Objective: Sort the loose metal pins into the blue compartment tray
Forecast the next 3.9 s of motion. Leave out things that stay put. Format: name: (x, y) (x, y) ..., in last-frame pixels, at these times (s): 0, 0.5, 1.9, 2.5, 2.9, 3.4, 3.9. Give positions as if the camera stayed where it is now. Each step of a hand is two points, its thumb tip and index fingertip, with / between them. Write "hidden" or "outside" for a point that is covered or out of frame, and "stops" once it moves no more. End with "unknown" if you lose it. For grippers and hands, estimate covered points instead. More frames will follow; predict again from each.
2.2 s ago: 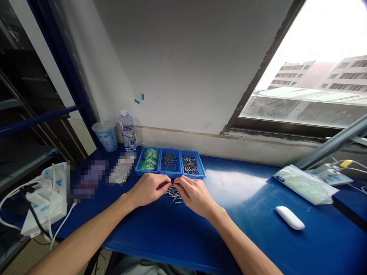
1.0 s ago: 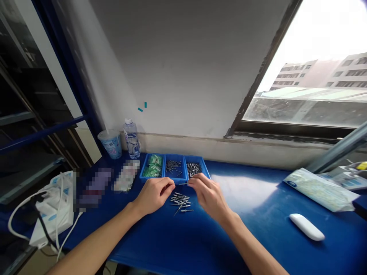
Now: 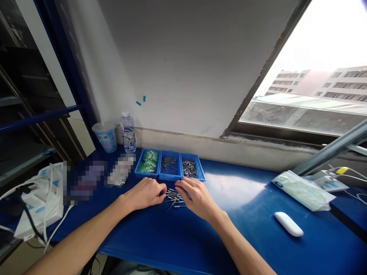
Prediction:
metal pin: hidden (169, 190) (172, 188) (171, 188) (172, 188) (172, 187) (174, 183)
left hand: (164, 194)/(163, 196) (164, 192)/(163, 194) (168, 189)/(171, 191) (168, 191)/(168, 195) (168, 190)/(167, 195) (168, 187)/(169, 191) (168, 185)/(169, 189)

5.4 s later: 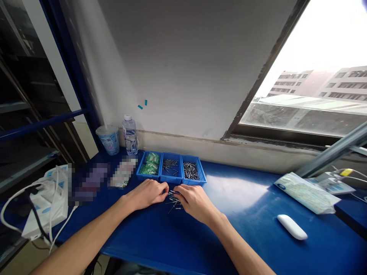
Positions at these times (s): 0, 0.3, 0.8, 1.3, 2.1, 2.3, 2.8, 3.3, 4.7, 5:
metal pin: hidden (172, 192) (175, 191) (174, 191) (173, 191) (173, 189) (174, 190) (198, 172) hidden hidden
left hand: (167, 193)/(165, 194) (168, 192)/(168, 192) (172, 192)/(172, 193) (171, 191)/(172, 192) (172, 190)/(172, 192) (170, 189)/(171, 191) (172, 190)/(172, 192) (170, 187)/(171, 188) (172, 192)/(174, 192) (173, 188)/(174, 190)
right hand: (175, 192)/(174, 194) (177, 192)/(176, 196) (177, 189)/(179, 195) (175, 191)/(176, 197) (179, 187)/(175, 193) (181, 186)/(176, 191) (179, 186)/(177, 194) (200, 175)/(196, 176) (176, 190)/(176, 195) (173, 190)/(172, 187)

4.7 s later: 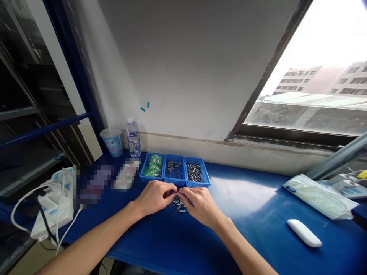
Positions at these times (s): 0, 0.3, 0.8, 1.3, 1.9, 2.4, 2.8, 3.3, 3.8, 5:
metal pin: hidden hidden hidden hidden hidden hidden (177, 195) (174, 184) (176, 190) (177, 188)
left hand: (175, 194)/(177, 195) (176, 190)/(177, 193) (176, 193)/(174, 196) (175, 187)/(174, 192) (175, 187)/(173, 194) (176, 192)/(180, 190) (173, 192)/(174, 195) (170, 181)/(171, 184) (175, 191)/(175, 192) (174, 188)/(175, 191)
right hand: (180, 192)/(179, 198) (176, 192)/(176, 190) (179, 192)/(179, 201) (186, 187)/(182, 192) (183, 187)/(181, 196) (203, 172)/(201, 166) (193, 181)/(187, 184) (179, 183)/(175, 185) (179, 189)/(179, 195) (180, 188)/(178, 191)

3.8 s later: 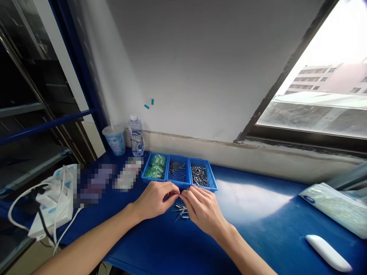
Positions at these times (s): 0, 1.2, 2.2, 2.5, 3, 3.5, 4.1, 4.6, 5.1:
metal pin: (179, 195) (180, 192) (180, 192) (180, 192) (218, 166) hidden hidden hidden hidden
metal pin: hidden hidden hidden hidden hidden (179, 207) (179, 198) stops
left hand: (178, 195)/(178, 196) (178, 192)/(179, 195) (178, 193)/(178, 195) (178, 192)/(177, 194) (178, 199)/(178, 202) (173, 205)/(174, 208) (173, 195)/(170, 197) (176, 192)/(177, 193) (179, 197)/(179, 199)
right hand: (183, 194)/(182, 200) (184, 192)/(181, 196) (184, 193)/(180, 198) (187, 192)/(181, 195) (225, 174)/(220, 172) (192, 191)/(196, 201) (184, 198)/(185, 202) (187, 194)/(184, 198) (182, 197)/(182, 204)

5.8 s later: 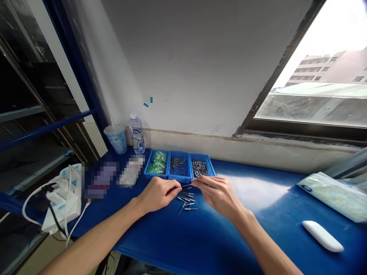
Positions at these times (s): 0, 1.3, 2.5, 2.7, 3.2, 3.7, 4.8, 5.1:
metal pin: hidden (182, 194) (182, 185) (208, 176) hidden hidden hidden hidden
metal pin: hidden hidden (184, 200) (184, 200) (185, 201) (183, 192) (185, 187) (221, 158)
left hand: (180, 190)/(180, 191) (178, 194)/(181, 192) (177, 185)/(177, 191) (174, 185)/(174, 190) (179, 198)/(179, 198) (178, 191)/(178, 192) (179, 187)/(178, 192) (185, 212)/(177, 209)
right hand: (202, 185)/(190, 185) (185, 192)/(187, 199) (193, 187)/(185, 188) (217, 181)/(208, 181) (193, 185)/(196, 192) (186, 191)/(188, 196) (198, 185)/(190, 189) (229, 165)/(224, 156)

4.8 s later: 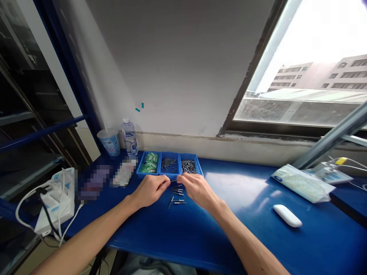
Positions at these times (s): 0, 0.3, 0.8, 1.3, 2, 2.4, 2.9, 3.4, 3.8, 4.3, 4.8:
metal pin: (174, 181) (203, 153) hidden hidden hidden hidden hidden hidden hidden hidden hidden
metal pin: (171, 202) (172, 200) (172, 194) (172, 188) (173, 183) (172, 186) (197, 156) hidden hidden hidden hidden
metal pin: (179, 203) (179, 203) (179, 203) (179, 203) (179, 203) (179, 203) (179, 203) (181, 201) (173, 183) stops
left hand: (169, 182)/(168, 187) (175, 204)/(168, 202) (167, 194)/(165, 196) (168, 188)/(167, 189) (170, 185)/(169, 189) (171, 188)/(171, 191) (173, 191)/(174, 192) (176, 199)/(175, 200) (170, 184)/(170, 186) stops
right hand: (186, 178)/(179, 183) (209, 159)/(206, 152) (172, 190)/(175, 190) (174, 187)/(176, 192) (181, 181)/(179, 187) (174, 184)/(177, 194) (204, 162)/(201, 159) (183, 176)/(190, 186) (178, 183)/(181, 190) (174, 187)/(179, 192) (174, 186)/(176, 193)

